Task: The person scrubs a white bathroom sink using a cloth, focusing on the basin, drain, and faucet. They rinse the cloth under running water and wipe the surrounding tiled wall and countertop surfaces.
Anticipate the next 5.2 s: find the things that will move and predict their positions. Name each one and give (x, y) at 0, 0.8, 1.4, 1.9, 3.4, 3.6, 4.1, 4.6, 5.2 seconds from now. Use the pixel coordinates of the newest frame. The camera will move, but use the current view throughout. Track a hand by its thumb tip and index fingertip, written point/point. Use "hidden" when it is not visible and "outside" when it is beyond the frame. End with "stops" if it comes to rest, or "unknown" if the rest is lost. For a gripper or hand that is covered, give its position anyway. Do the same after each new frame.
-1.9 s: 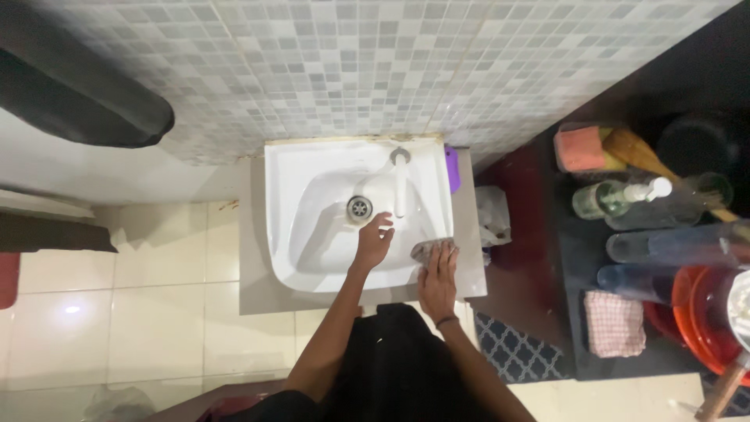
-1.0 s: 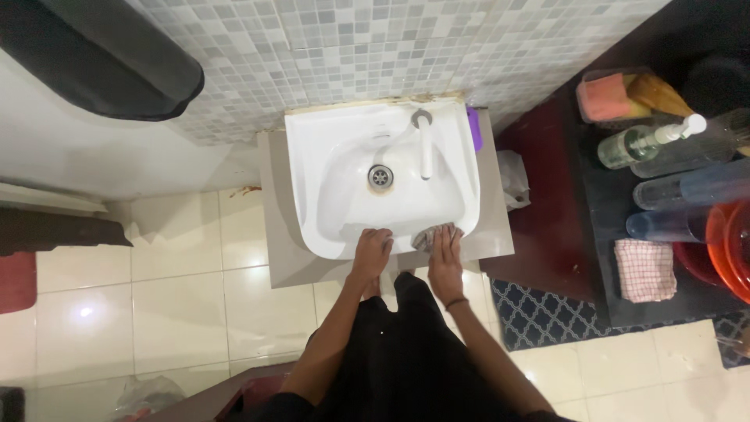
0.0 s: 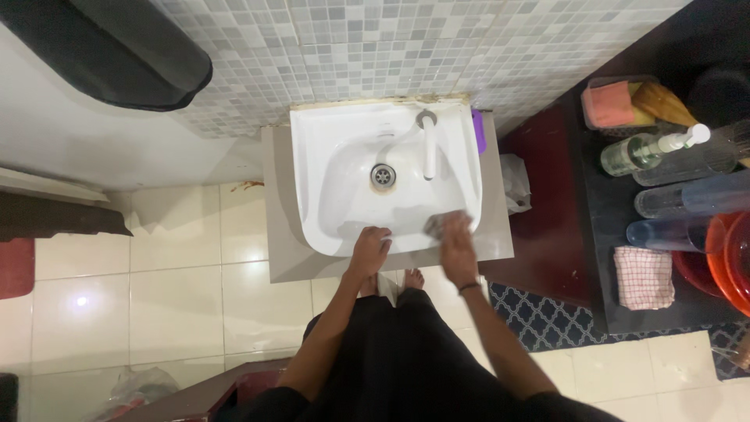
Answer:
gray checked cleaning cloth: (443, 224) (409, 242) (387, 240) (314, 226) (308, 155) (306, 211) (293, 172) (293, 190) (289, 157)
left hand: (388, 243)/(389, 234) (366, 252)/(353, 232) (340, 244)/(338, 231) (306, 269)/(302, 258) (323, 243)/(289, 230) (329, 243)/(292, 230) stops
right hand: (449, 237)/(450, 214) (416, 249)/(412, 228) (394, 254)/(390, 231) (329, 235)/(313, 213) (317, 171)/(304, 147) (320, 222)/(303, 200) (308, 176)/(289, 161) (305, 197)/(288, 187) (291, 159)/(281, 145)

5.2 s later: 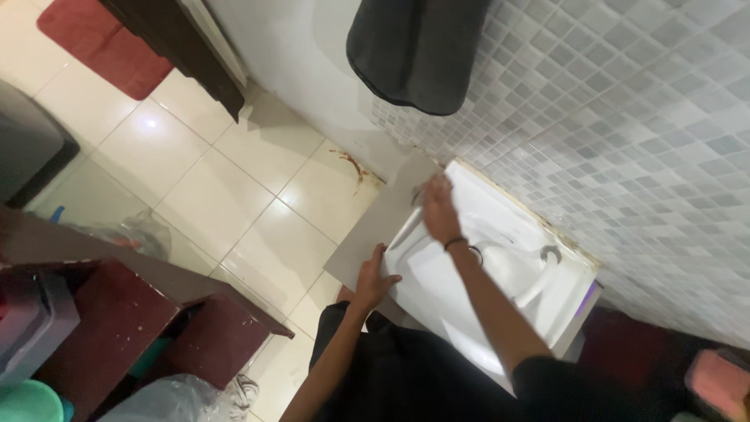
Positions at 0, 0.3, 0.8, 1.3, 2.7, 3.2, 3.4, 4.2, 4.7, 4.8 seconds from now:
gray checked cleaning cloth: (429, 190) (392, 240) (447, 198) (514, 224) (467, 185) (446, 205) (441, 210) (511, 221) (520, 231) (522, 231)
left hand: (400, 280)/(382, 244) (392, 272)/(382, 241) (402, 277)/(409, 240) (398, 278)/(413, 233) (420, 246)/(427, 201) (421, 249)/(428, 196) (419, 245)/(428, 196) (414, 249)/(424, 197) stops
right hand: (429, 193)/(432, 176) (390, 260)/(385, 237) (444, 213)/(452, 190) (510, 236)/(525, 217) (454, 200)/(469, 181) (441, 220)/(448, 200) (434, 227)/(443, 207) (491, 235)/(515, 218) (503, 252)/(531, 231) (506, 243)/(533, 231)

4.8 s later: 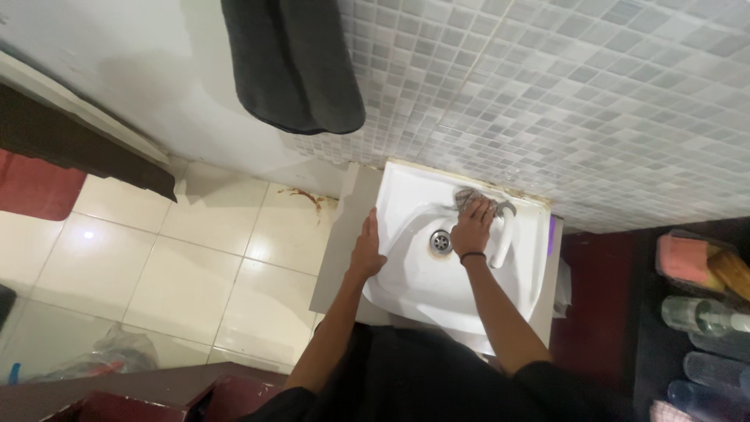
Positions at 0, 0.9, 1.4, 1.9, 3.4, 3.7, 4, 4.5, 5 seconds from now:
gray checked cleaning cloth: (471, 200) (383, 177) (364, 248) (373, 235) (505, 323) (494, 334) (518, 326) (530, 300) (538, 254)
left hand: (382, 257)/(372, 208) (386, 258)/(370, 207) (339, 273)/(349, 258) (332, 293)/(337, 283) (457, 341)/(458, 316) (480, 335)/(478, 312) (484, 338)/(478, 317) (487, 341)/(481, 320) (485, 309)/(472, 307)
right hand: (462, 217)/(480, 196) (382, 193)/(375, 171) (362, 268)/(355, 246) (368, 253)/(365, 231) (502, 340)/(513, 320) (492, 349)/(498, 328) (516, 346)/(530, 324) (526, 320)/(537, 296) (544, 270)/(541, 250)

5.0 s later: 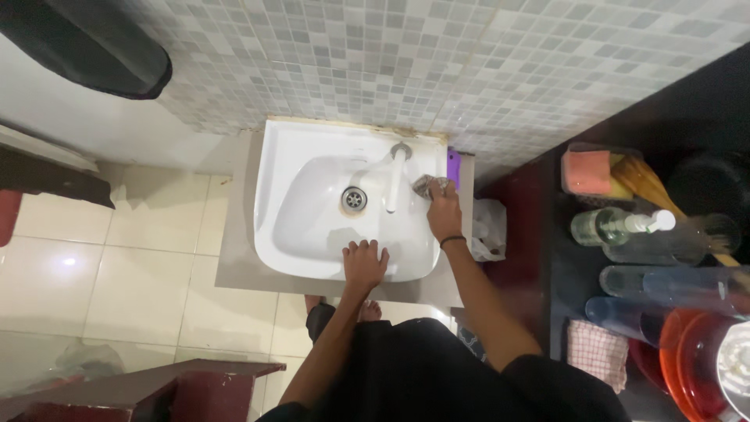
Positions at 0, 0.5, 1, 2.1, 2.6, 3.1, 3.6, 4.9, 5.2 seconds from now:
gray checked cleaning cloth: (430, 186) (426, 152) (428, 185) (422, 201) (418, 154) (419, 160) (428, 227) (428, 158) (425, 160)
right hand: (439, 202)/(432, 182) (437, 166)/(426, 145) (436, 203)/(431, 180) (416, 213)/(421, 194) (412, 163)/(422, 145) (416, 165)/(421, 153) (425, 239)/(430, 225) (424, 161)/(424, 151) (422, 171)/(423, 153)

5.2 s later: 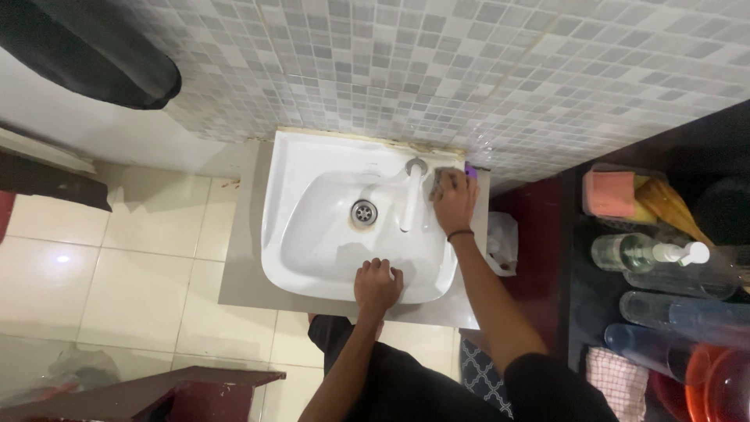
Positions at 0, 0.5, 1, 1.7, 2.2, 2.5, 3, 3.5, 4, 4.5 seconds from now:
gray checked cleaning cloth: (443, 181) (441, 204) (444, 170) (438, 172) (435, 195) (428, 191) (440, 213) (448, 172) (441, 216) (439, 169)
right hand: (440, 192)/(441, 174) (439, 219)/(440, 200) (439, 185)/(437, 164) (439, 187)/(427, 168) (435, 213)/(425, 195) (423, 209)/(417, 203) (440, 227)/(438, 208) (443, 186)/(444, 164) (437, 232)/(438, 211) (437, 183)/(432, 161)

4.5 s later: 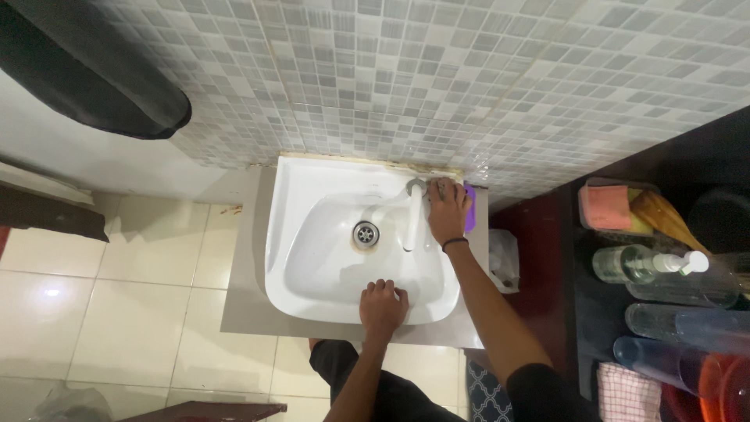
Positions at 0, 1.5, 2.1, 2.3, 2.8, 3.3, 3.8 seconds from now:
gray checked cleaning cloth: (438, 189) (447, 226) (445, 266) (448, 264) (460, 242) (452, 251) (455, 196)
right hand: (437, 203)/(431, 182) (444, 242)/(442, 221) (443, 281)/(441, 261) (446, 280)/(450, 255) (464, 242)/(472, 236) (443, 257)/(463, 251) (447, 200)/(459, 201)

